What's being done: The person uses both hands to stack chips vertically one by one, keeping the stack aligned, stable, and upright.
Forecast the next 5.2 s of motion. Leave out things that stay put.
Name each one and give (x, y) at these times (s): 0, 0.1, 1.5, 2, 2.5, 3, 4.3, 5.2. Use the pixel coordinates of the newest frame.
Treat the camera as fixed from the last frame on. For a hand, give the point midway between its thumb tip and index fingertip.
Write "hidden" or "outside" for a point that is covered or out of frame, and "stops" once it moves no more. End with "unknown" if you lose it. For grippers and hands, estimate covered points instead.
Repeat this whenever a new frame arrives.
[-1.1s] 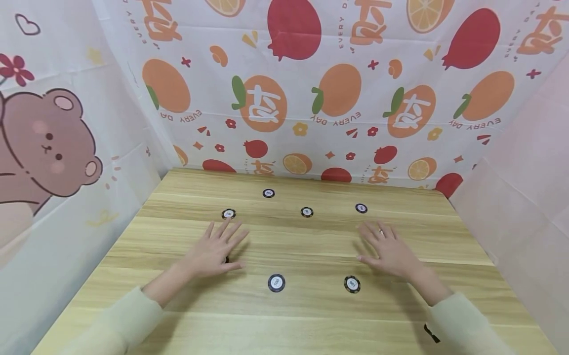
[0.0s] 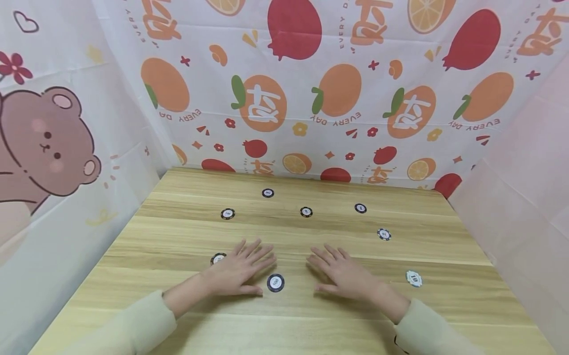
purple-rimmed poker chip: (276, 283) (276, 283) (277, 283) (277, 283) (276, 281) (285, 278) (306, 265) (305, 266)
left hand: (254, 277) (255, 281) (260, 289) (257, 290) (257, 290) (268, 285) (285, 270) (286, 267)
right hand: (296, 274) (290, 280) (266, 290) (266, 288) (265, 286) (274, 282) (288, 272) (322, 280)

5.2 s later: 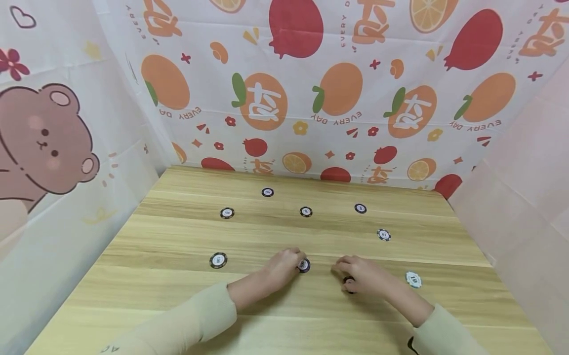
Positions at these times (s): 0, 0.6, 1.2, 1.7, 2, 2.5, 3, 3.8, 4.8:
black-rimmed poker chip: (349, 284) (350, 283) (349, 279) (350, 272) (350, 268) (349, 264) (342, 261) (323, 258) (307, 263)
right hand: (322, 279) (330, 286) (331, 283) (329, 278) (330, 275) (329, 270) (322, 267) (303, 265) (288, 269)

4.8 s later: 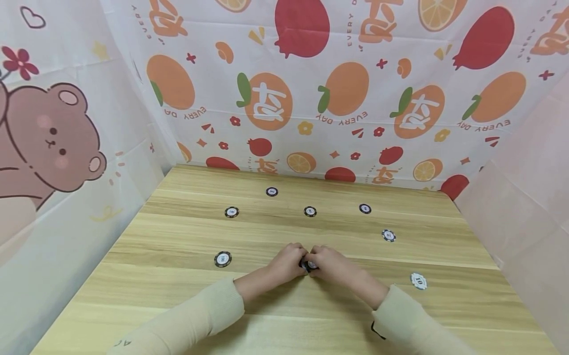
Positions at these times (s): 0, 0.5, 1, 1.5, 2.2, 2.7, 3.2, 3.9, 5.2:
black-rimmed poker chip: (311, 264) (308, 264) (307, 264) (308, 264) (308, 264) (308, 264) (307, 264) (308, 264) (311, 249)
left hand: (293, 267) (289, 266) (289, 262) (287, 261) (288, 269) (288, 268) (286, 269) (289, 276) (293, 254)

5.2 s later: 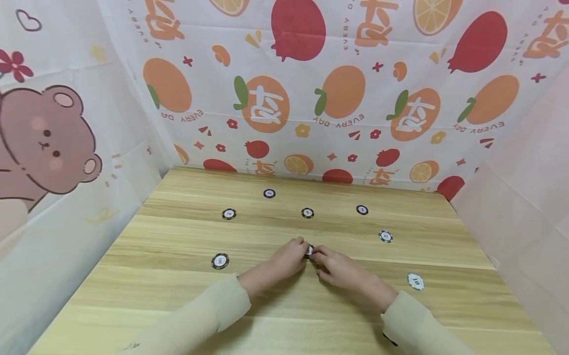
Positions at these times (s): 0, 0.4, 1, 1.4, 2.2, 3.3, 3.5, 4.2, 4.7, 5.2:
white poker chip marked 10: (416, 282) (416, 282) (416, 282) (416, 282) (413, 280) (406, 272) (400, 269) (376, 261) (369, 259) (357, 258)
right hand: (298, 265) (298, 265) (302, 264) (334, 260) (396, 284) (388, 275) (381, 272) (358, 266) (350, 265) (339, 264)

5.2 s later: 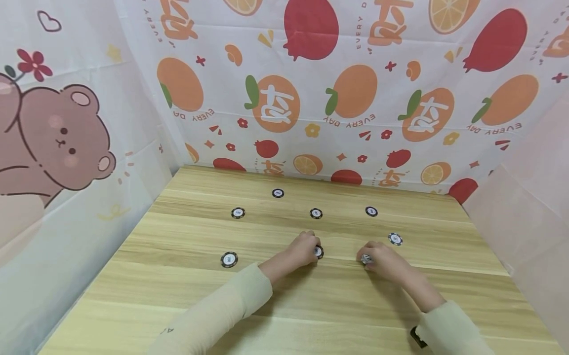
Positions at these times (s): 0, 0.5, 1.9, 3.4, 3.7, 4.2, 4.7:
white poker chip marked 10: (367, 259) (352, 259) (322, 253) (317, 252) stops
right hand: (348, 265) (333, 263) (306, 256) (304, 253) stops

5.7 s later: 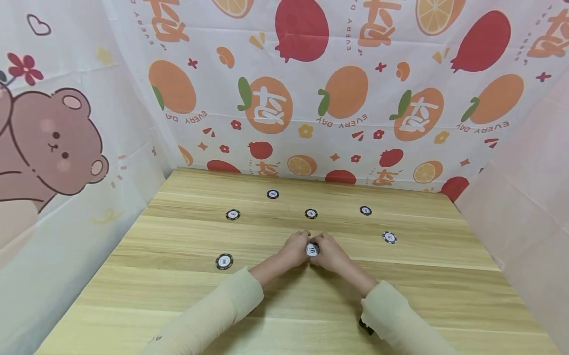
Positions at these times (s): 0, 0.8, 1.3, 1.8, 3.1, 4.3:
left hand: (296, 246) (294, 245) (292, 246) (271, 253) (211, 266) (220, 258)

